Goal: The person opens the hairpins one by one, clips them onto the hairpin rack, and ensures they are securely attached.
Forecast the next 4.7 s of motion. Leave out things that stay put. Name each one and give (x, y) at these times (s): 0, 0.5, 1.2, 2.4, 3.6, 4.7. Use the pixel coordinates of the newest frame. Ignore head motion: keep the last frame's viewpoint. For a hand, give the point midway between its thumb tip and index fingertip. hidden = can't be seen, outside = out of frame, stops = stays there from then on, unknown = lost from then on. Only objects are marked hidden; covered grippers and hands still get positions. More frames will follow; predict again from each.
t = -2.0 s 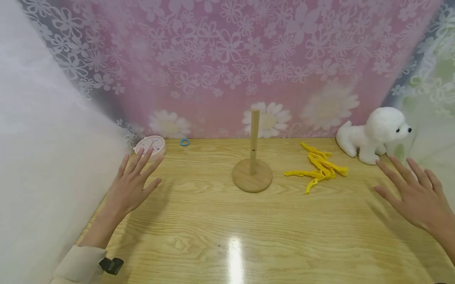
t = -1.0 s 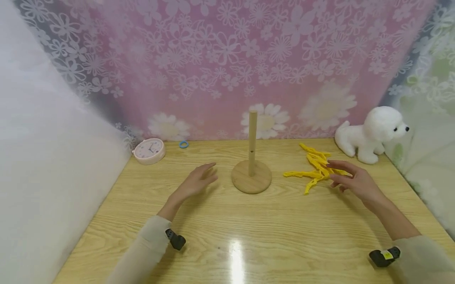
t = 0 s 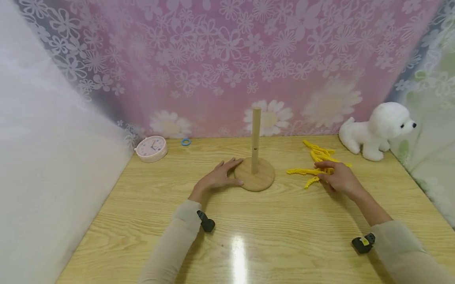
yellow hair clip: (306, 171) (309, 169) (298, 160) (267, 162) (255, 168) (257, 170)
right hand: (320, 169) (319, 173) (310, 163) (280, 161) (269, 166) (269, 169)

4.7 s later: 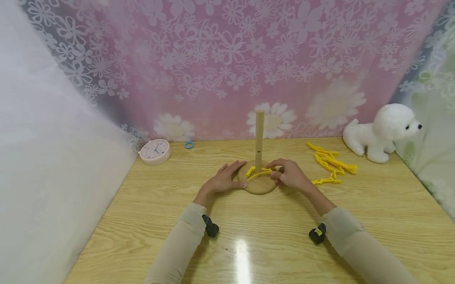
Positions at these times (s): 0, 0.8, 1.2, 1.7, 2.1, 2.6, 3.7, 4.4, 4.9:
yellow hair clip: (326, 181) (326, 181) (326, 181) (326, 181) (326, 181) (322, 180) (314, 179) (308, 168) (293, 160)
right hand: (273, 171) (296, 166) (321, 168) (335, 175) (337, 177) (335, 177) (330, 182) (324, 168) (310, 161)

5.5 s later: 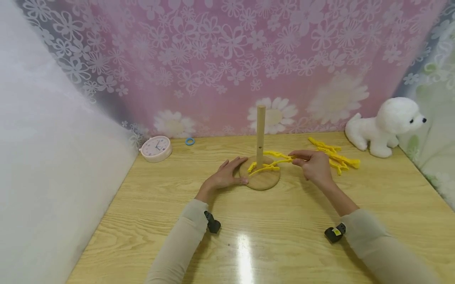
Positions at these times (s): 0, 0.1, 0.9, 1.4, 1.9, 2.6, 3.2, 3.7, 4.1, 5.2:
yellow hair clip: (278, 159) (275, 159) (263, 162) stops
right hand: (295, 157) (293, 157) (279, 159) (277, 160) (276, 160) (276, 161) (280, 160) (301, 159) (328, 159) (339, 168)

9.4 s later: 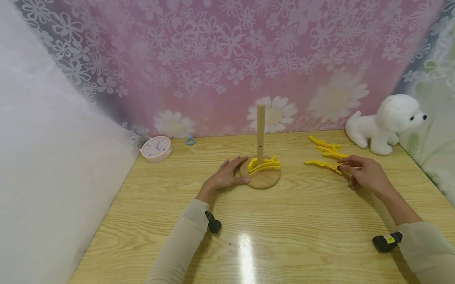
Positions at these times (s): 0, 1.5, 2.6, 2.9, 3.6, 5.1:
yellow hair clip: (324, 165) (317, 158) (274, 155) (267, 156) (262, 159) (263, 160)
right hand: (341, 164) (331, 156) (293, 152) (285, 152) (278, 154) (277, 157)

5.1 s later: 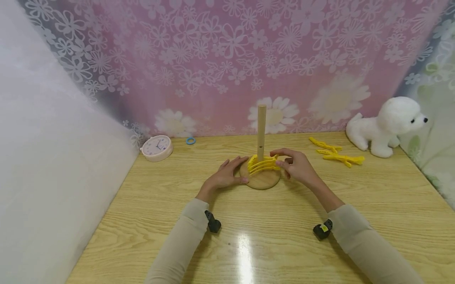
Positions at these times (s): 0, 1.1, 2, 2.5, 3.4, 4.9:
right hand: (277, 158) (315, 156) (362, 159) (360, 160) (355, 166) (359, 164)

